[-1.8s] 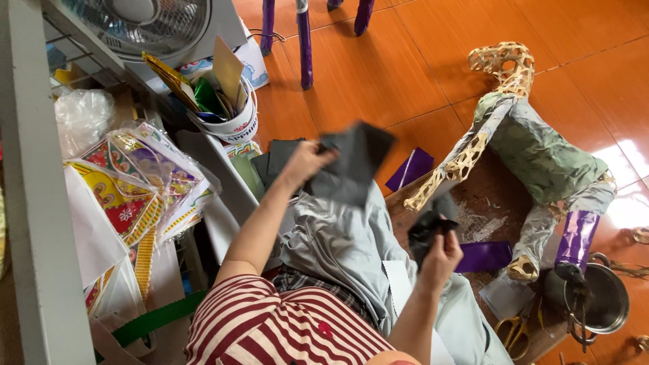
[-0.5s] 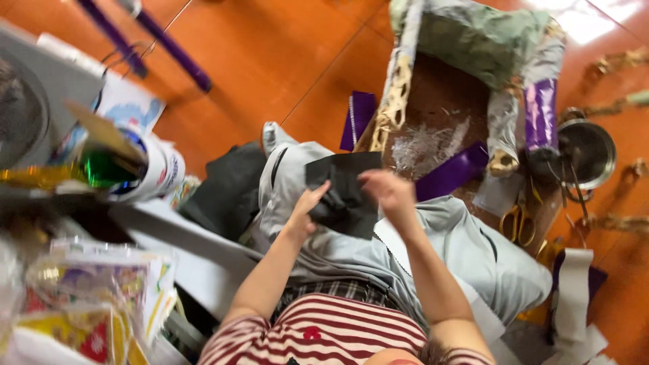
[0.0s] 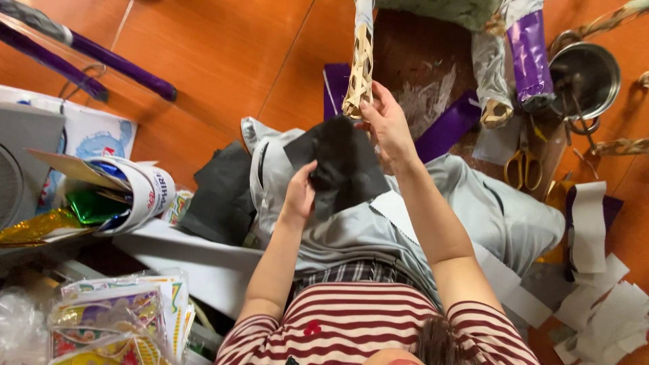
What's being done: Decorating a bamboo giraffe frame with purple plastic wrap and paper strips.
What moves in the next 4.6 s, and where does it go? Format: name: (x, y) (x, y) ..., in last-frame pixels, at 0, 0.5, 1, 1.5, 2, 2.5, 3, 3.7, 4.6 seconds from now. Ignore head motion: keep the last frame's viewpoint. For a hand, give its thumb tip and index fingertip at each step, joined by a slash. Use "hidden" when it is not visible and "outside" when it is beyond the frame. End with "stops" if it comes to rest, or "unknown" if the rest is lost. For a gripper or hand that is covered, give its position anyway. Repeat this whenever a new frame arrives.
bamboo giraffe frame: (436, 8) (421, 29) (421, 29) (421, 29) (421, 29) (421, 29) (413, 36) (405, 26) (423, 10)
black wrapping sheet: (340, 164) (337, 144) (339, 140) (329, 136) (348, 119) (340, 123) (347, 148) (352, 150) (352, 134)
left hand: (314, 162)/(327, 157) (311, 145)/(318, 138) (303, 136)/(322, 135) (310, 133)/(321, 127) (338, 136)/(340, 128) (344, 122)/(338, 114) (347, 132)/(330, 119) (355, 138)/(341, 113) (362, 130)/(352, 108)
right hand: (364, 103)/(366, 81) (376, 139)/(375, 134) (399, 142)/(390, 121) (363, 156)/(359, 128) (368, 105)/(367, 109) (353, 111)/(354, 114) (348, 128)/(350, 136) (362, 121)/(356, 129) (358, 131)/(358, 131)

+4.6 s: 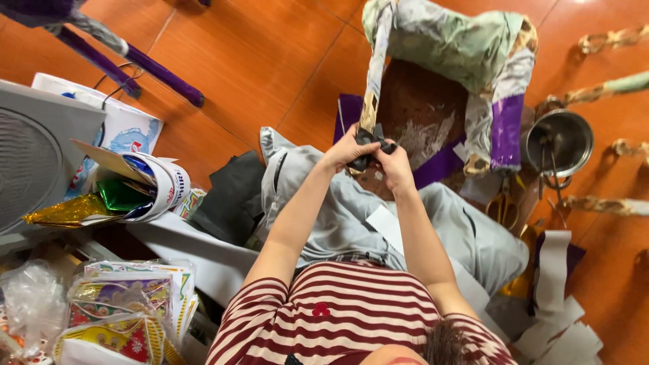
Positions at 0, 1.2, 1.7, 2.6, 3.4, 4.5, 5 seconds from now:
bamboo giraffe frame: (451, 43) (374, 86) (384, 55) (448, 29) (443, 36) (431, 44) (442, 39)
black wrapping sheet: (367, 147) (349, 139) (338, 142) (340, 141) (346, 149) (351, 145) (362, 155)
purple strip with white backing: hidden (435, 256) (435, 256) (484, 197) (508, 170) (422, 167) (416, 152)
left hand: (378, 144)/(369, 123) (367, 130)/(365, 122) (360, 127)/(362, 119) (360, 123)/(357, 122) (362, 131)/(361, 128) (314, 125)/(337, 134) (349, 132)/(351, 136)
right hand: (373, 146)/(373, 145) (366, 134)/(369, 130) (406, 195)/(412, 197) (492, 202)/(497, 194) (511, 132)/(517, 138) (353, 146)/(346, 128) (382, 159)/(358, 177)

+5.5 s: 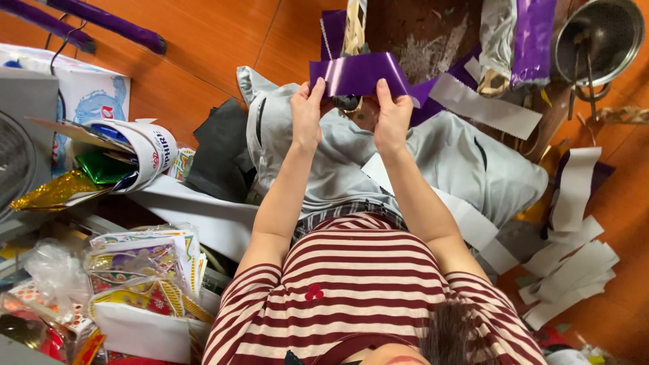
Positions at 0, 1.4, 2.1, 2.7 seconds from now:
bamboo giraffe frame: (426, 2) outside outside outside
purple strip with white backing: (406, 89) (435, 86) (288, 54) outside
left hand: (320, 78)/(329, 81) (346, 74)/(342, 56) (269, 40)/(228, 15) (430, 64)/outside
right hand: (383, 80)/(375, 80) (347, 53)/(336, 63) (348, 60)/(347, 53) (375, 65)/(379, 60)

